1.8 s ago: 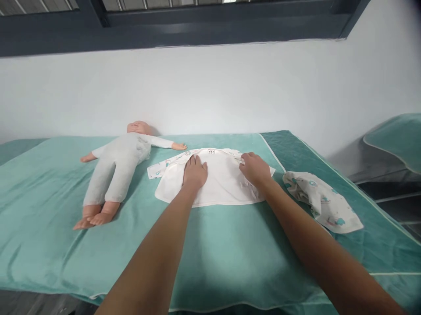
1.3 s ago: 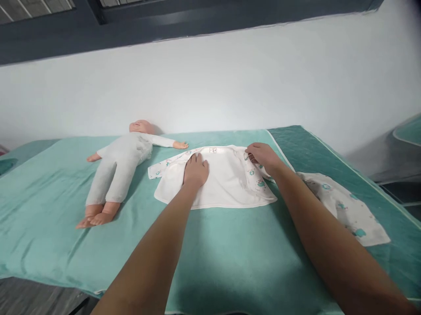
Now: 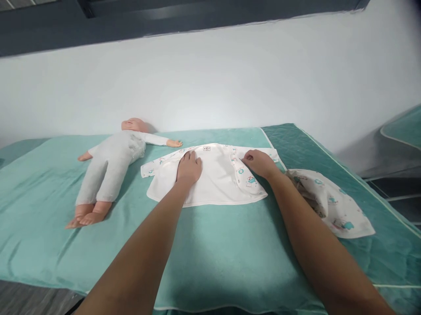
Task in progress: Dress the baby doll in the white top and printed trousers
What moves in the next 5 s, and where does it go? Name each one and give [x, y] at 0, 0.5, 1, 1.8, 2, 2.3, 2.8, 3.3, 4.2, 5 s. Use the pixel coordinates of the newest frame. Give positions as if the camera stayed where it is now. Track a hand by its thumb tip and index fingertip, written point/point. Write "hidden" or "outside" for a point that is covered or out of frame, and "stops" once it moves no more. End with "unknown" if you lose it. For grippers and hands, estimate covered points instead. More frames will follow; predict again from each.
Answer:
left hand: [198, 158]/[194, 152] [198, 159]/[195, 153] [234, 169]/[230, 177] [273, 200]/[272, 190] [272, 206]/[271, 197] [270, 204]/[272, 201] [271, 205]/[268, 209] [177, 172]/[183, 165] [187, 163]/[186, 157] [183, 201]/[174, 213]
right hand: [246, 158]/[246, 160] [228, 159]/[230, 154] [225, 158]/[229, 154] [245, 151]/[243, 146] [248, 149]/[244, 143] [245, 152]/[238, 147] [227, 163]/[230, 151] [228, 169]/[230, 157] [199, 175]/[205, 162] [211, 189]/[214, 174]

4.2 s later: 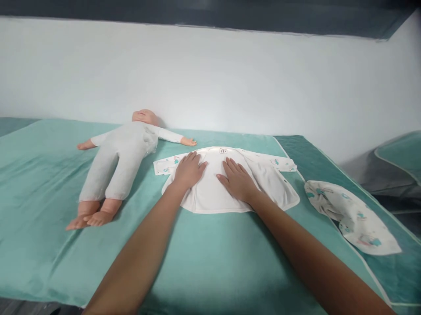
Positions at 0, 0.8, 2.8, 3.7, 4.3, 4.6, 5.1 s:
baby doll: [125, 144] [125, 144] [172, 136] [241, 169] [242, 164] stops
white baby top: [222, 181] [224, 184] [224, 184] [224, 184] [215, 186] stops
left hand: [205, 163]/[202, 157] [210, 203]/[197, 217] [152, 134]/[163, 138] [228, 163]/[225, 165] [193, 162]/[193, 163] [182, 161]/[183, 160] [188, 158]/[189, 162]
right hand: [218, 176]/[222, 163] [236, 192]/[235, 177] [173, 100]/[180, 105] [204, 148]/[204, 139] [192, 154]/[192, 147] [188, 159]/[195, 157] [189, 161]/[199, 157]

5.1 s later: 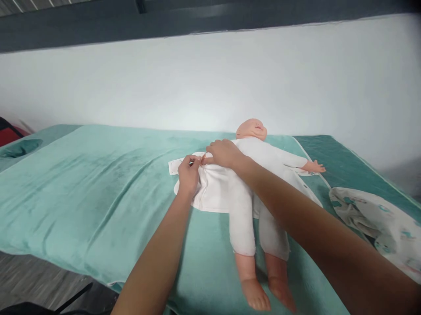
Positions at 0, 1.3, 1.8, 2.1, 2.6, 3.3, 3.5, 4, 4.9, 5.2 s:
baby doll: [257, 164] [255, 165] [249, 166] [240, 166] [236, 170] [238, 168] [235, 166] [226, 153] [224, 164] [221, 162]
white baby top: [225, 187] [227, 186] [240, 185] [242, 183] [267, 185] [259, 181] [256, 179] [267, 183] [260, 179] [269, 175]
left hand: [199, 158]/[201, 162] [204, 158]/[204, 159] [213, 152]/[214, 153] [218, 142]/[219, 143] [256, 132]/[252, 134] [256, 150]/[253, 160] [243, 140]/[243, 140] [283, 153]/[293, 145] [259, 151]/[263, 153] [257, 156]/[257, 153]
right hand: [200, 161]/[210, 157] [216, 151]/[217, 145] [278, 153]/[275, 151] [270, 155]/[268, 145] [259, 162]/[256, 147] [260, 163]/[258, 148] [258, 162]/[259, 149] [259, 161]/[257, 152] [310, 144]/[315, 155] [329, 134]/[325, 149]

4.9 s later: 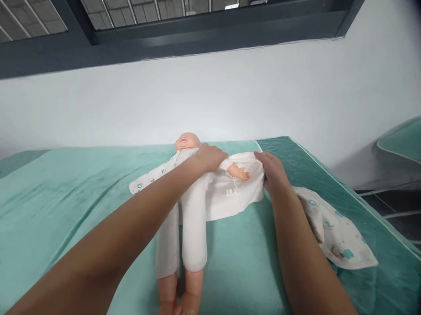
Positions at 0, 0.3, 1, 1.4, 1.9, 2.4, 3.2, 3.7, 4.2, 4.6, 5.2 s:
baby doll: [187, 179] [185, 177] [188, 185] [189, 187] [189, 187] [189, 187] [187, 191] [194, 177] [197, 176] [195, 176] [179, 182]
white baby top: [217, 190] [217, 188] [193, 185] [188, 183] [190, 185] [190, 185] [187, 189] [195, 175] [197, 172] [195, 173] [180, 178]
left hand: [214, 164]/[219, 165] [216, 168]/[216, 165] [193, 151]/[197, 151] [182, 156]/[185, 155] [161, 207]/[167, 202] [164, 220]/[173, 218] [165, 185]/[176, 188] [182, 166]/[189, 166] [156, 167]/[169, 164] [151, 169]/[162, 164] [174, 172]/[175, 169]
right hand: [254, 154]/[261, 162] [257, 147]/[260, 159] [205, 181]/[199, 174] [189, 211]/[182, 188] [218, 215]/[218, 191] [222, 214]/[220, 199] [220, 180]/[217, 184] unknown

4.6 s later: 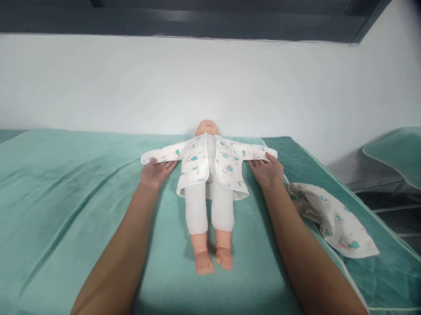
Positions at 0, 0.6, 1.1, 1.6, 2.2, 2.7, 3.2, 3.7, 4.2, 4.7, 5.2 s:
white baby top: [211, 164] [210, 165] [196, 161] [205, 175] [125, 227] stops
printed baby trousers: [333, 219] [333, 219] [333, 219] [333, 219] [324, 209] [308, 309] [245, 269] hidden hidden hidden hidden
left hand: [156, 158]/[167, 154] [185, 162]/[185, 160] [202, 178]/[204, 168] [167, 169]/[162, 165] [188, 210]/[195, 200] outside/[285, 234] [171, 265]/[187, 204] unknown
right hand: [265, 155]/[265, 152] [233, 164]/[234, 152] [219, 180]/[217, 163] [258, 170]/[261, 167] [336, 227]/[334, 209] unknown

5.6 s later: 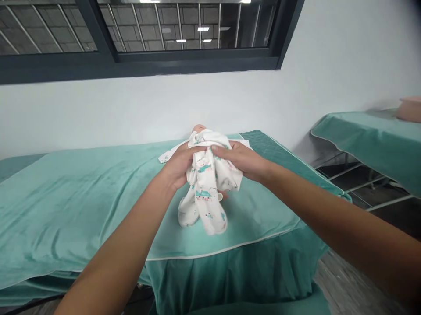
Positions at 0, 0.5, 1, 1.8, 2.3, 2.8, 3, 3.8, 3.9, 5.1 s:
printed baby trousers: [208, 181] [215, 176] [220, 178] [216, 173] [211, 198] [217, 204] [219, 203] [214, 174] [213, 172] [200, 163]
left hand: [214, 149]/[214, 148] [211, 140]/[212, 141] [221, 171]/[225, 168] [218, 158]/[223, 157] [214, 181]/[216, 178] [220, 189]/[221, 187] [225, 188]/[226, 185] [218, 159]/[219, 157] [218, 158]/[218, 156] [201, 147]/[198, 150]
right hand: [211, 152]/[210, 158] [221, 143]/[212, 154] [230, 137]/[229, 141] [224, 144]/[218, 143] [226, 185]/[222, 186] [227, 189]/[222, 188] [230, 185]/[225, 182] [228, 165]/[223, 164] [228, 164]/[223, 164] [200, 155]/[203, 158]

